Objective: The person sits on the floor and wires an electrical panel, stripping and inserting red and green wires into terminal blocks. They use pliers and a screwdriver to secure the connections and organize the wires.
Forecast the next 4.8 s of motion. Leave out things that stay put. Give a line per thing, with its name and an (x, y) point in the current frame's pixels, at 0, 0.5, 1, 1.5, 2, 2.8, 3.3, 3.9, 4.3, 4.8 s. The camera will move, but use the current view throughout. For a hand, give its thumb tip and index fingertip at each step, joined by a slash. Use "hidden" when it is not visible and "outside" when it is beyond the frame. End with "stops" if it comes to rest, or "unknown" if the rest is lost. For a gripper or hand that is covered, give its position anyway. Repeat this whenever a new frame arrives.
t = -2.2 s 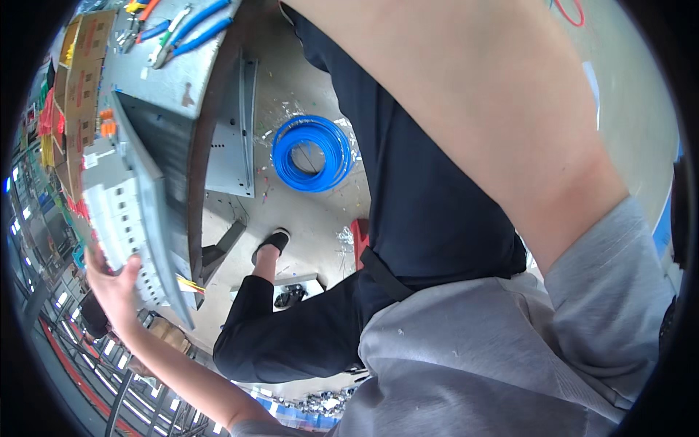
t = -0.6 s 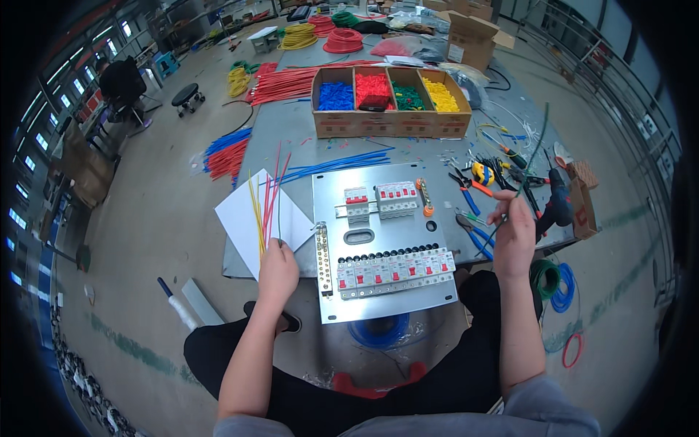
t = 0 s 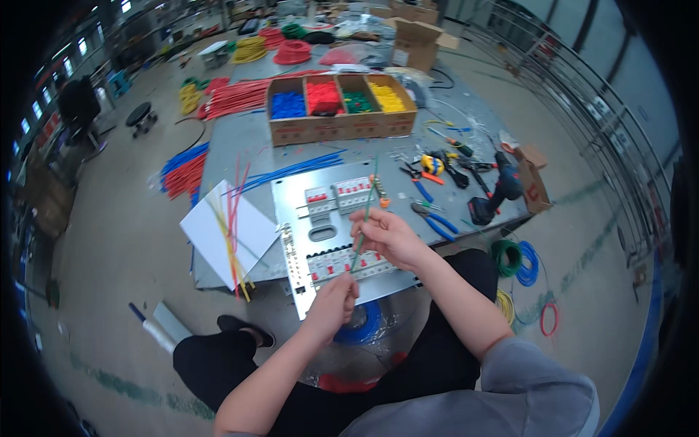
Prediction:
green wire piece: (364, 224) (368, 263) (355, 270) (378, 257) (375, 258) (399, 233) (396, 234) (388, 235) (390, 234) (409, 238)
left hand: (348, 275)/(356, 295) (351, 298)/(357, 317) (353, 272)/(363, 284) (351, 289)/(351, 308) (349, 292)/(351, 312) (371, 287)/(374, 308) (369, 284)/(374, 304) (356, 292)/(359, 312) (360, 294)/(361, 313) (373, 302)/(372, 321)
right hand: (366, 223)/(355, 218) (382, 203)/(369, 212) (364, 220)/(354, 225) (408, 208)/(394, 194) (400, 220)/(391, 201) (433, 179)/(422, 161) (436, 176)/(428, 162) (423, 179)/(416, 176) (430, 174)/(420, 175) (448, 171)/(438, 175)

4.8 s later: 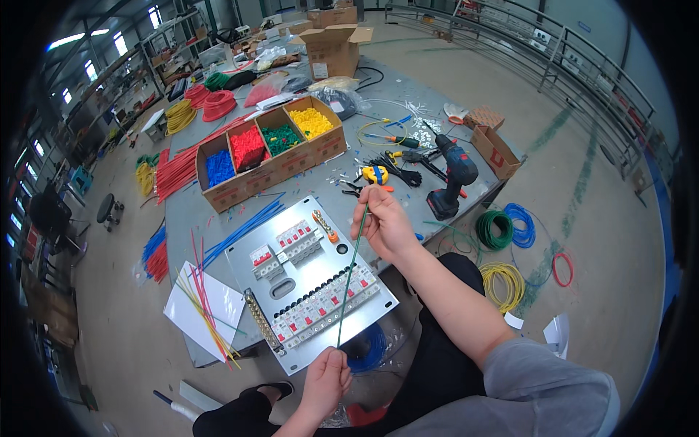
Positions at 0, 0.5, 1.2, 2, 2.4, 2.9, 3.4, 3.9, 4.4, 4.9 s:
green wire piece: (349, 279) (346, 280) (337, 255) (330, 253) hidden hidden hidden hidden hidden hidden
left hand: (337, 350)/(343, 367) (335, 345)/(340, 365) (331, 346)/(334, 364) (317, 330)/(328, 345) (299, 330)/(304, 340) (298, 322)/(300, 325) (297, 315)/(298, 320) (291, 330)/(294, 340) (296, 333)/(301, 343) (299, 336)/(304, 346)
right hand: (373, 189)/(362, 198) (359, 204)/(351, 218) (335, 230)/(331, 225) (333, 230)/(329, 224) (316, 241)/(314, 228) (315, 231)/(312, 218) (306, 245)/(304, 250) (277, 289)/(272, 273) (286, 270)/(279, 259) (286, 262)/(279, 256)

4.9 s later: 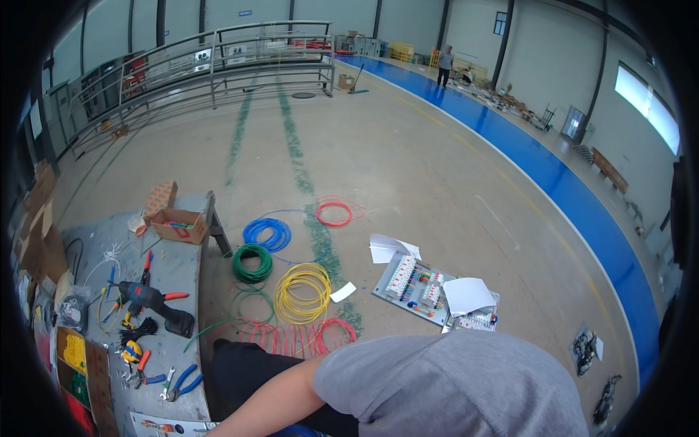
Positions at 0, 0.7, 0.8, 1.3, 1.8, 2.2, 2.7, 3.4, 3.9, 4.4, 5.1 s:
right hand: outside outside outside outside outside outside (125, 397)/(117, 396) outside (129, 385)/(146, 408) (141, 423)/outside outside

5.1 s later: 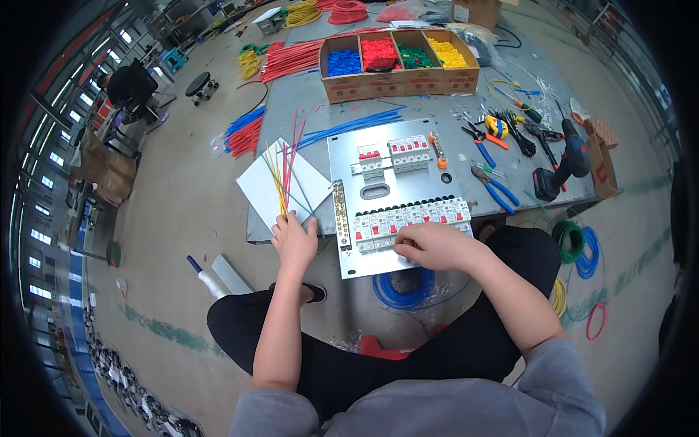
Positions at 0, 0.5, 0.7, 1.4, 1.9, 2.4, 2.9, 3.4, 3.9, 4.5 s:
green wire piece: (299, 204) (290, 191) (288, 189) (409, 182) (436, 178) (444, 178) (449, 187) (456, 200) (449, 205) (425, 196)
left hand: (312, 220)/(296, 216) (312, 207)/(303, 211) (310, 205)/(308, 213) (404, 252)/(399, 255) (414, 261)/(419, 261) (412, 264)/(419, 266) (410, 269)/(418, 273) (408, 276)/(417, 280) (403, 275)/(410, 278) (398, 268)/(403, 271)
right hand: (402, 249)/(404, 247) (403, 242)/(406, 240) (404, 243)/(406, 240) (408, 205)/(400, 198) (424, 191)/(419, 180) (435, 181)/(427, 165) (452, 158)/(443, 141) (476, 136)/(465, 126) (485, 129)/(477, 126) (425, 185)/(418, 189)

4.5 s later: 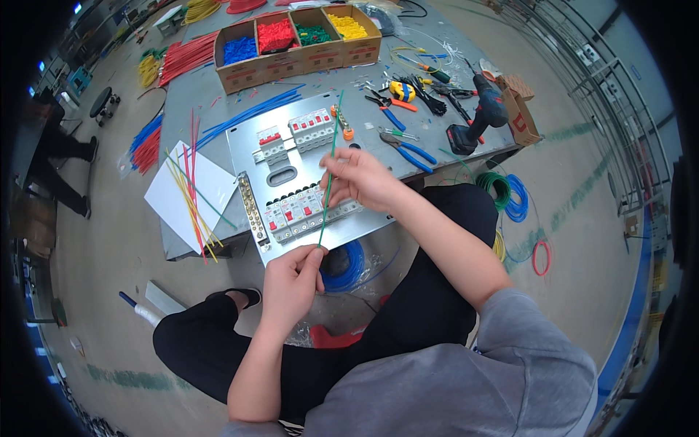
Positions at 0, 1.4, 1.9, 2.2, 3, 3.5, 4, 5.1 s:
green wire piece: (331, 169) (321, 168) (341, 178) (348, 181) (371, 188) (349, 180) (350, 187) (343, 161)
left hand: (320, 253)/(327, 255) (313, 251)/(321, 260) (319, 272)/(325, 279) (320, 277)/(327, 286) (330, 285)/(337, 288) (324, 281)/(332, 286) (325, 280)/(332, 285) (305, 241)/(304, 245)
right hand: (330, 160)/(323, 166) (317, 189)/(310, 182) (360, 128)/(349, 118) (375, 118)/(365, 106) (406, 98)/(393, 113) (367, 117)/(356, 120) (377, 108)/(363, 112) (344, 151)/(337, 154)

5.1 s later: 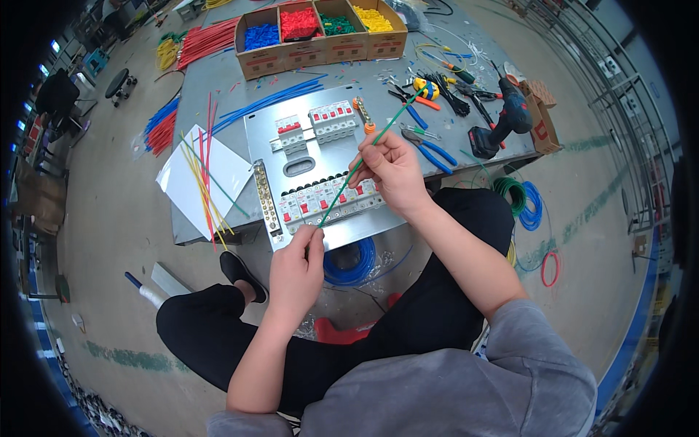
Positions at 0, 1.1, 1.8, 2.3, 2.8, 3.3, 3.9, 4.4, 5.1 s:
green wire piece: (365, 156) (348, 150) (362, 155) (359, 168) (369, 169) (371, 172) (363, 170) (368, 169) (356, 160)
left hand: (319, 235)/(318, 239) (314, 242)/(314, 238) (313, 241)/(318, 255) (320, 249)/(314, 266) (324, 250)/(316, 269) (325, 253)/(315, 272) (320, 253)/(312, 271) (321, 249)/(310, 268) (313, 244)/(310, 264)
right hand: (367, 145)/(359, 148) (326, 181)/(317, 168) (381, 116)/(360, 124) (377, 128)/(367, 124) (383, 129)/(375, 123) (409, 101)/(398, 106) (393, 112)/(391, 108) (390, 117)/(376, 135) (363, 137)/(356, 138)

